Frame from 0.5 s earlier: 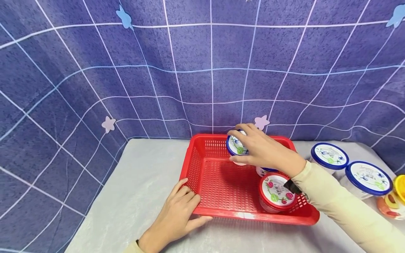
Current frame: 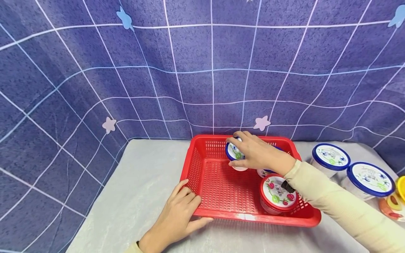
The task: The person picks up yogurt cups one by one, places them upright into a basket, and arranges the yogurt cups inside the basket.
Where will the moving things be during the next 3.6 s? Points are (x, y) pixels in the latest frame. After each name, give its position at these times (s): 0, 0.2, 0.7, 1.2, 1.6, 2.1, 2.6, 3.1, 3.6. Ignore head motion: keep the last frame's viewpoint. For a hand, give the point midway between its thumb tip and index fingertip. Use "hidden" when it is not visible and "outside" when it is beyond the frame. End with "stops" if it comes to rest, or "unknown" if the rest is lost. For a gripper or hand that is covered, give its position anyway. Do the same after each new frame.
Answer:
right hand: (224, 152) (223, 154) (223, 158) (228, 158) (244, 155) (264, 158) (289, 159) (321, 164) (362, 161)

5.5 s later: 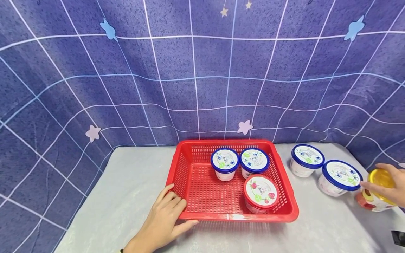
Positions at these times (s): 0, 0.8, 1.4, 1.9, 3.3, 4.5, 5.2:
yellow-lidded triangular cup: (378, 190) (384, 187) (362, 178) (344, 173) (285, 171) (231, 175) (219, 185)
right hand: (366, 173) (375, 170) (351, 168) (331, 165) (273, 173) (219, 176) (206, 186)

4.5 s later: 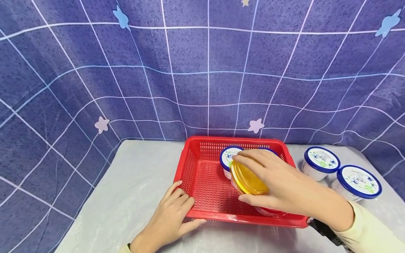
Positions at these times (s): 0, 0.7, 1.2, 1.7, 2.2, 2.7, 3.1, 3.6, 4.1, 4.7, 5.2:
yellow-lidded triangular cup: (247, 179) (231, 186) (228, 192) (228, 192) (233, 192) stops
right hand: (231, 178) (216, 186) (216, 192) (215, 192) (219, 188) (242, 181) (255, 182) (275, 180) (303, 174) (313, 166) (329, 164)

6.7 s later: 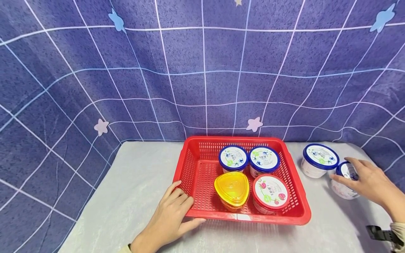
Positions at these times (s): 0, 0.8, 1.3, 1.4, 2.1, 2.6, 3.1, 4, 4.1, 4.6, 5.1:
blue-lidded yogurt cup: (349, 180) (355, 178) (359, 174) (359, 174) (345, 174) (319, 165) (289, 159) (240, 150) (236, 149) (215, 147) (198, 150)
right hand: (335, 168) (342, 166) (343, 162) (341, 161) (326, 165) (308, 159) (277, 155) (230, 147) (227, 147) (206, 145) (189, 148)

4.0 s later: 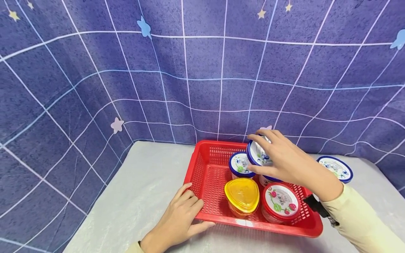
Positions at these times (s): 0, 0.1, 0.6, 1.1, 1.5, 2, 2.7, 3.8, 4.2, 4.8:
blue-lidded yogurt cup: (261, 154) (257, 153) (235, 150) (218, 152) (211, 154) (212, 163) (210, 166) (214, 164) stops
right hand: (244, 152) (240, 151) (220, 149) (204, 151) (198, 152) (200, 163) (196, 165) (221, 161) (234, 160) (257, 163)

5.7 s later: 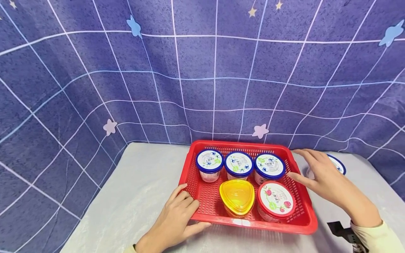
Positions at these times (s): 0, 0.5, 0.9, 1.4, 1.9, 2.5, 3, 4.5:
blue-lidded yogurt cup: (332, 166) (332, 166) (320, 169) (319, 170) (322, 169) (324, 162) (320, 158) (232, 153)
right hand: (287, 164) (303, 157) (308, 158) (309, 162) (312, 161) (316, 154) (313, 153) (229, 146)

